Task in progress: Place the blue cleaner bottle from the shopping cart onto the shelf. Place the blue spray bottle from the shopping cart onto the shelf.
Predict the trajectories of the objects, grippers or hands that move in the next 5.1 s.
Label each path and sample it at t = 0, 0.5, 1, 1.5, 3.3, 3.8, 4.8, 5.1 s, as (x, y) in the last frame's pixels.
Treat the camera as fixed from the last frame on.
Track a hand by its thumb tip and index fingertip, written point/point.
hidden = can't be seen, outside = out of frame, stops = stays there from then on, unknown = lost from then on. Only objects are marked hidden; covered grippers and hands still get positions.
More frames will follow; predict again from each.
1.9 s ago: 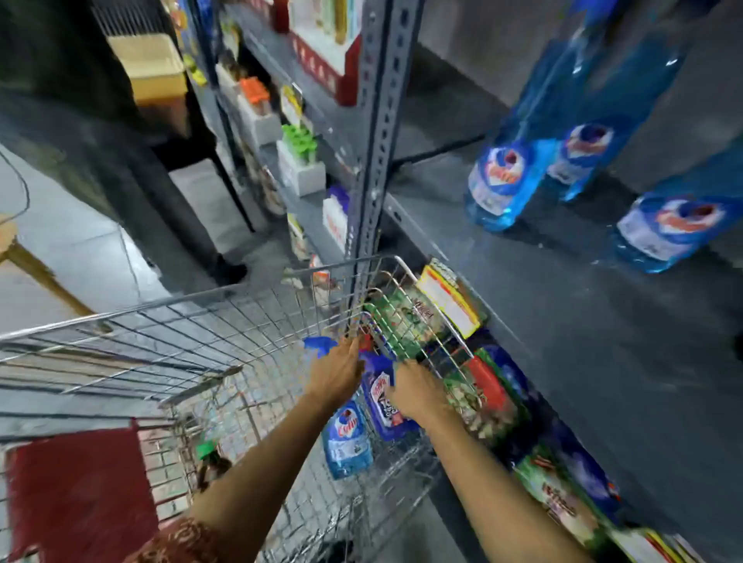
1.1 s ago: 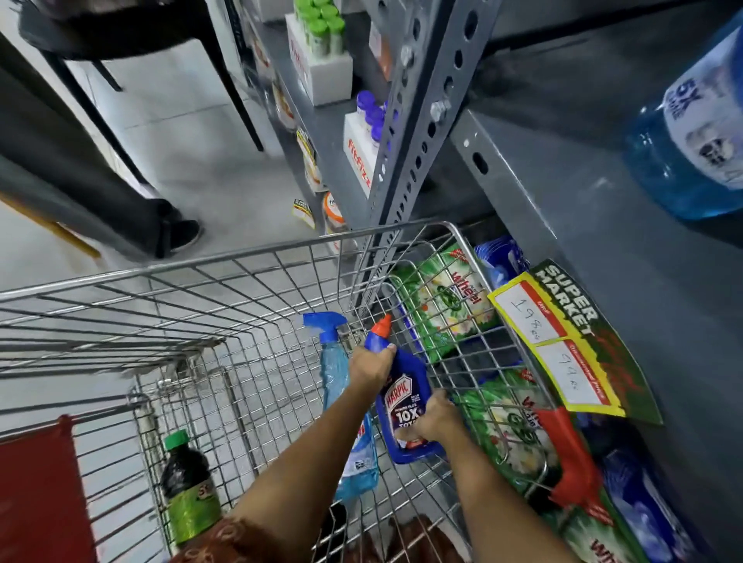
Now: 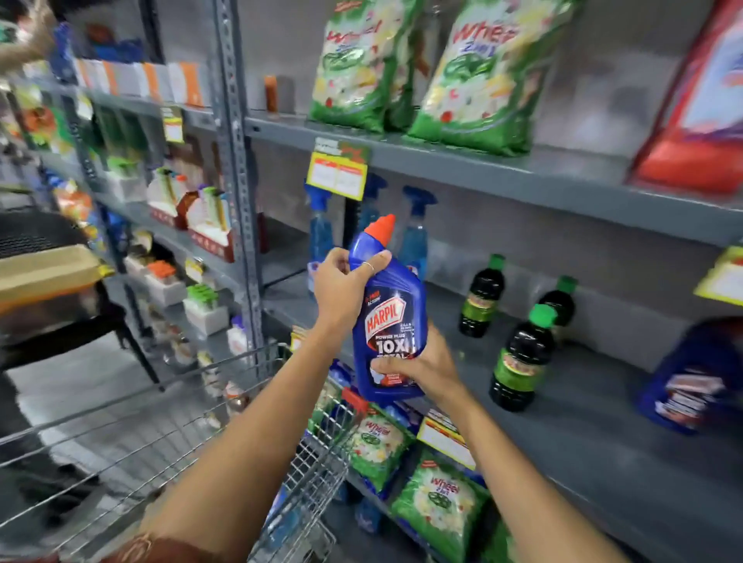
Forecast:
dark blue Harpic cleaner bottle: (388, 317) (622, 405) (731, 423) (738, 429) hidden hidden (655, 436) (655, 436)
blue Colin spray bottle: (280, 519) (280, 519) (280, 519) (280, 519) (257, 489) (242, 434) (351, 323) (363, 288)
left hand: (398, 257)/(367, 272) (623, 356)/(582, 350) (737, 409)/(695, 384) (649, 379)/(628, 373) (257, 478)/(256, 498) (246, 422)/(239, 431) (357, 302)/(347, 311) (361, 288)/(354, 283)
right hand: (382, 374)/(398, 327) (565, 450)/(593, 412) (654, 467)/(692, 445) (651, 460)/(719, 456) (270, 485)/(274, 483) (256, 478)/(254, 459) (350, 376)/(364, 348) (361, 335)/(379, 322)

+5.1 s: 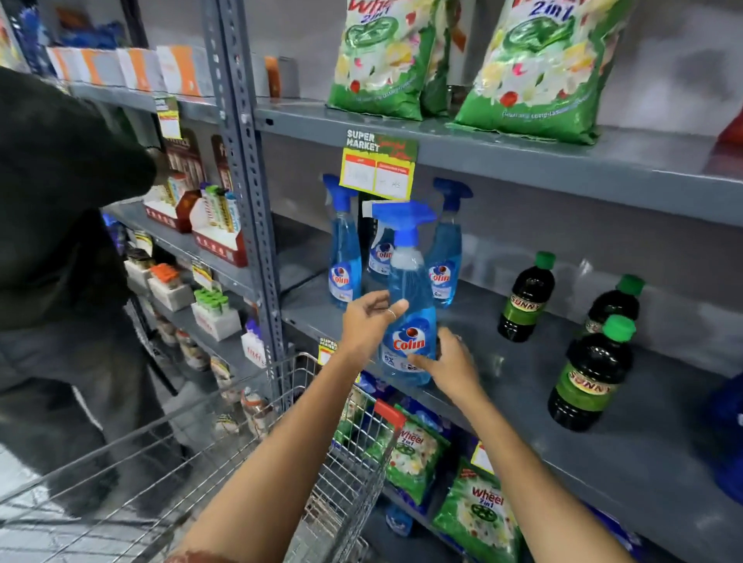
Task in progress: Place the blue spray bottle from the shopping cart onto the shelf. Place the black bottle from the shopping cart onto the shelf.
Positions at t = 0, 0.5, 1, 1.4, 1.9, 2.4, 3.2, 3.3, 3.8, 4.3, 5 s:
blue Colin spray bottle: (407, 304) (414, 284) stops
black Sunny bottle with green cap: outside outside outside outside outside outside (306, 459) (327, 459) (466, 405) (508, 358) (511, 351)
left hand: (402, 303)/(392, 296) (408, 293)/(401, 283) (306, 374)/(306, 377) (183, 536)/(195, 529) outside (197, 551)/(196, 558) (309, 374)/(323, 382) (333, 369)/(347, 375) (466, 338)/(485, 335) (521, 322)/(537, 310) (512, 400)/(495, 364)
right hand: (404, 354)/(421, 338) (410, 335)/(425, 319) (365, 382)/(372, 381) (231, 542)/(235, 540) outside outside (315, 527)/(284, 495) (344, 535)/(310, 490) (439, 453)/(457, 410) (481, 392)/(510, 372) (558, 421)/(592, 421)

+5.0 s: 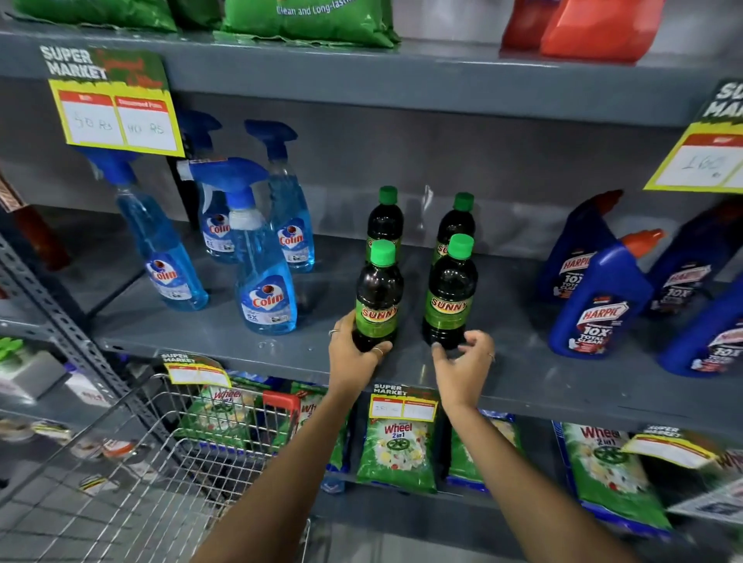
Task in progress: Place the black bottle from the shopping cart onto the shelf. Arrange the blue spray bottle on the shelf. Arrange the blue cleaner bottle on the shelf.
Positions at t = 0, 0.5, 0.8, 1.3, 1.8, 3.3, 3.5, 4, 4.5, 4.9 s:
dark blue Harpic cleaner bottle: (713, 337) (713, 337) (713, 337) (713, 337) (713, 337) (713, 337) (713, 337) outside outside outside
left hand: (391, 344)/(368, 314) (387, 327)/(366, 305) (362, 326)/(341, 308) (217, 302)/(199, 302) (212, 293)/(150, 278) (345, 303)/(335, 290) (414, 298)/(408, 286) (584, 327)/(549, 297) (623, 341)/(547, 304) (635, 353)/(558, 316)
right hand: (434, 346)/(460, 335) (428, 335)/(470, 313) (430, 352)/(444, 327) (304, 339)/(313, 316) (259, 321)/(284, 305) (438, 316)/(447, 313) (548, 326)/(556, 325) (681, 344)/(732, 338) (653, 351)/outside (656, 354)/outside

